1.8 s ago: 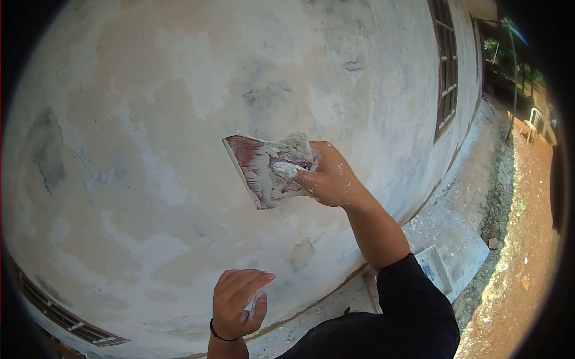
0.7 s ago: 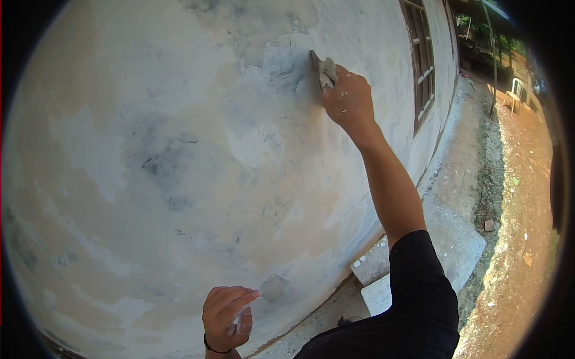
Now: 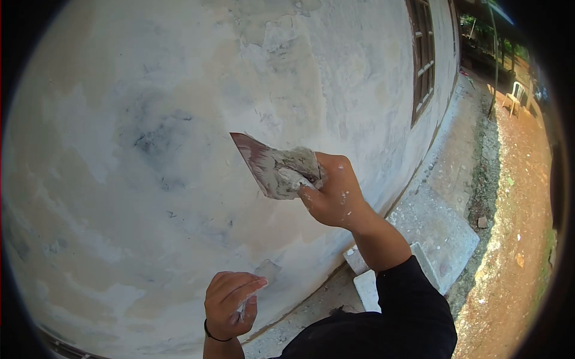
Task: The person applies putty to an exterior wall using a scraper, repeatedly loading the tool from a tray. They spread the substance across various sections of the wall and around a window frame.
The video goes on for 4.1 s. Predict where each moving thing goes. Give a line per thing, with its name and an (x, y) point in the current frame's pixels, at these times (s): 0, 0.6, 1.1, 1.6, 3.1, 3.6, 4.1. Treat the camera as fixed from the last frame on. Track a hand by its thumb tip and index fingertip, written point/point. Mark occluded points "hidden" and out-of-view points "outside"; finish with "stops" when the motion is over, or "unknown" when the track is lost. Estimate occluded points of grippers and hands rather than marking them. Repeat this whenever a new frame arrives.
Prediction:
putty-covered red scraper: (277, 169) (242, 225) (251, 231) (231, 259) (234, 237) (235, 271) (257, 227)
left hand: (250, 294)/(261, 282) (200, 317)/(205, 309) (183, 335)/(183, 329) (182, 337)/(183, 330) (191, 336)/(194, 329) (190, 336)/(192, 330) unknown
right hand: (295, 182)/(291, 171) (260, 227)/(254, 220) (258, 247)/(261, 237) (247, 268)/(240, 257) (236, 261)/(237, 248) (244, 286)/(240, 272) (266, 229)/(266, 223)

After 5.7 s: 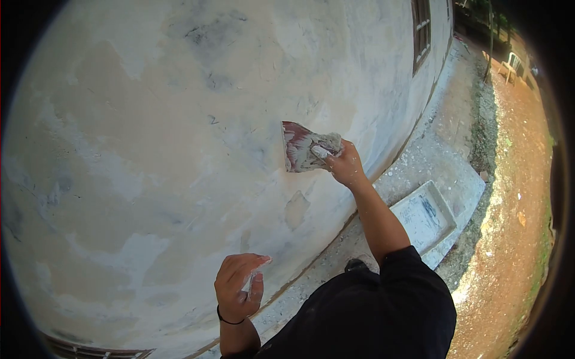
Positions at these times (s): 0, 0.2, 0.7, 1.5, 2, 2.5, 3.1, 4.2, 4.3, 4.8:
putty-covered red scraper: (307, 148) (289, 152) (302, 148) (278, 162) (321, 146) (264, 166) (208, 143) (206, 175) (223, 164) (207, 162)
left hand: (258, 270)/(264, 260) (259, 272)/(265, 261) (247, 280)/(251, 268) (227, 296)/(231, 284) (238, 284)/(242, 272) (221, 296)/(224, 284) (203, 307)/(204, 294) (217, 295)/(219, 285) (219, 294)/(222, 284) (226, 297)/(229, 287)
right hand: (320, 154)/(314, 144) (307, 156)/(302, 147) (309, 165)/(312, 150) (297, 174)/(289, 163) (329, 155)/(326, 143) (272, 182)/(276, 169) (212, 179)/(208, 169) (220, 197)/(219, 181) (236, 186)/(238, 167) (219, 197)/(219, 190)

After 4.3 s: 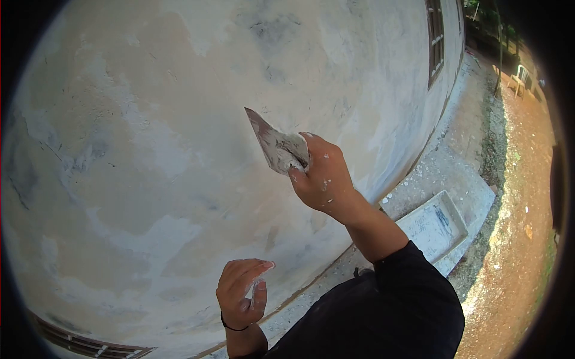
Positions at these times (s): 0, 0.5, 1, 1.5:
putty-covered red scraper: (279, 146) (259, 146) (306, 128) (262, 151)
left hand: (263, 277)/(268, 266) (273, 278)/(279, 266) (279, 274)/(287, 261) (269, 283)/(275, 268)
right hand: (290, 169)/(295, 150) (267, 181)/(268, 173) (326, 134)/(319, 123) (273, 185)/(272, 171)

